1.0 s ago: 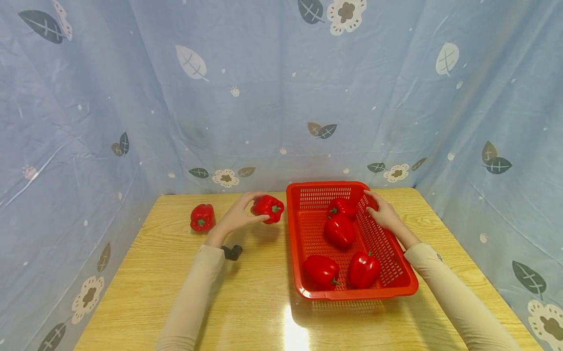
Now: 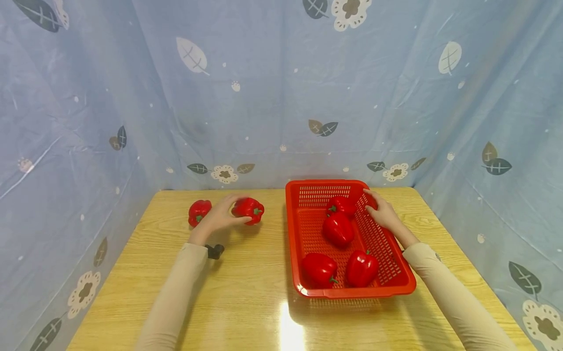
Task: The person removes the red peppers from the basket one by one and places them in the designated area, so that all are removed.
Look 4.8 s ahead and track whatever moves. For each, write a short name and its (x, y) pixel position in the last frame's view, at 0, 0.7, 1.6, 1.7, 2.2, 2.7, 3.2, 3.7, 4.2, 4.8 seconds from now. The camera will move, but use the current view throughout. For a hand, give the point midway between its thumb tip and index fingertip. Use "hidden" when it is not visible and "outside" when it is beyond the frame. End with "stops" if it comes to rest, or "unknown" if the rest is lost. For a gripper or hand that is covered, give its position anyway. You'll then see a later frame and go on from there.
red bell pepper: (249, 211) (239, 211) (233, 214) stops
left hand: (250, 208) (241, 209) (234, 212) (234, 212) (232, 211) (231, 210) (232, 210) (233, 209) (235, 208) (242, 208)

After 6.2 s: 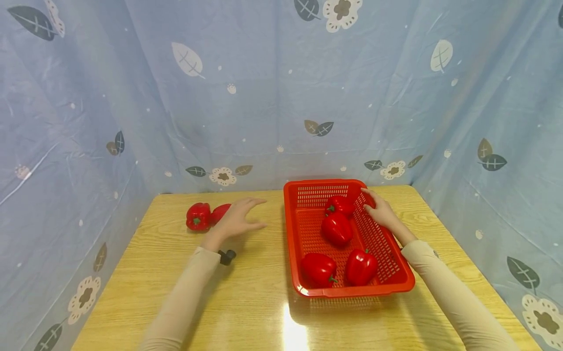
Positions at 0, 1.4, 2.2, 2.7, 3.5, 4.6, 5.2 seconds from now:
left hand: (267, 213) (303, 224) (319, 237) (326, 246) (333, 257) (328, 268) (326, 270)

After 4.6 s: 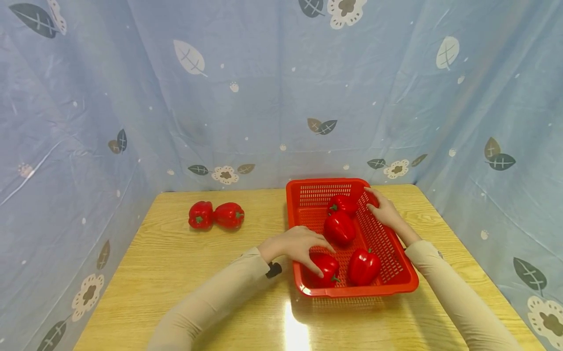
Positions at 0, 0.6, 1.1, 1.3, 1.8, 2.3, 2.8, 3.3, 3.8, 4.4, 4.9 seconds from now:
red bell pepper: (323, 267) (323, 268) (323, 268) (323, 268) (324, 265) (326, 260) (327, 253) (327, 247) (327, 246) (324, 241) (319, 239)
left hand: (331, 268) (329, 271) (328, 270) (327, 270) (328, 268) (330, 263) (332, 256) (331, 249) (331, 249) (327, 243) (323, 240)

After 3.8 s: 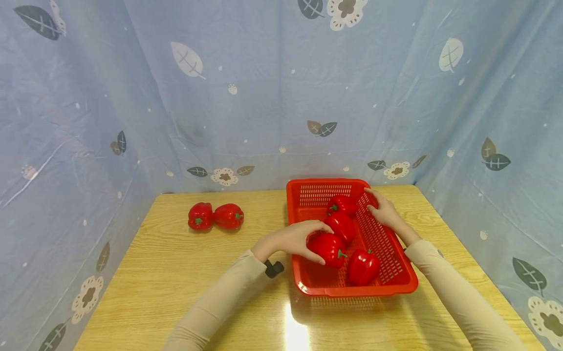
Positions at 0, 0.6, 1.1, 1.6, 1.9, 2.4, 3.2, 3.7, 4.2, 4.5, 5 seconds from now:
red bell pepper: (327, 249) (324, 244) (319, 241) (317, 237) (317, 237) (315, 231) (301, 219) (291, 214) (283, 214) (280, 214) (274, 213)
left hand: (331, 251) (327, 245) (322, 242) (320, 238) (319, 237) (316, 231) (301, 217) (291, 214) (283, 213) (280, 213) (274, 213)

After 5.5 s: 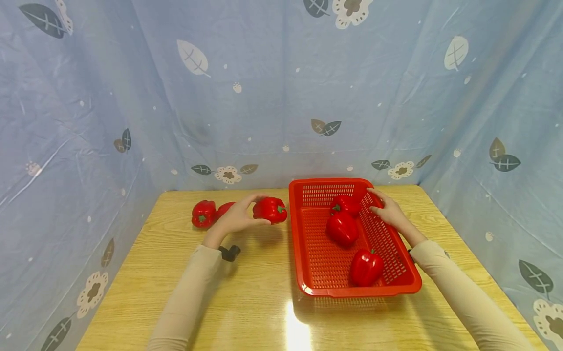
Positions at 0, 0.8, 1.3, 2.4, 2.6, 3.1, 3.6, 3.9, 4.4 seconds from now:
red bell pepper: (270, 211) (264, 214) (262, 214) (265, 214) (265, 214) (263, 215) (262, 216) stops

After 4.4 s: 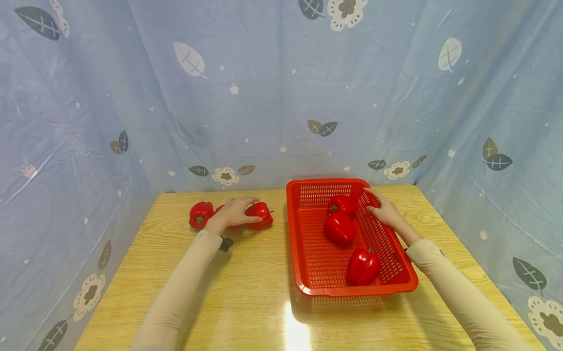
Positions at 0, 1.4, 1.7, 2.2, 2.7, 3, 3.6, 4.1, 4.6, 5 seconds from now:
left hand: (261, 210) (296, 200) (307, 203) (324, 208) (337, 214) (344, 218) (356, 227) (365, 236) (371, 247) (374, 258)

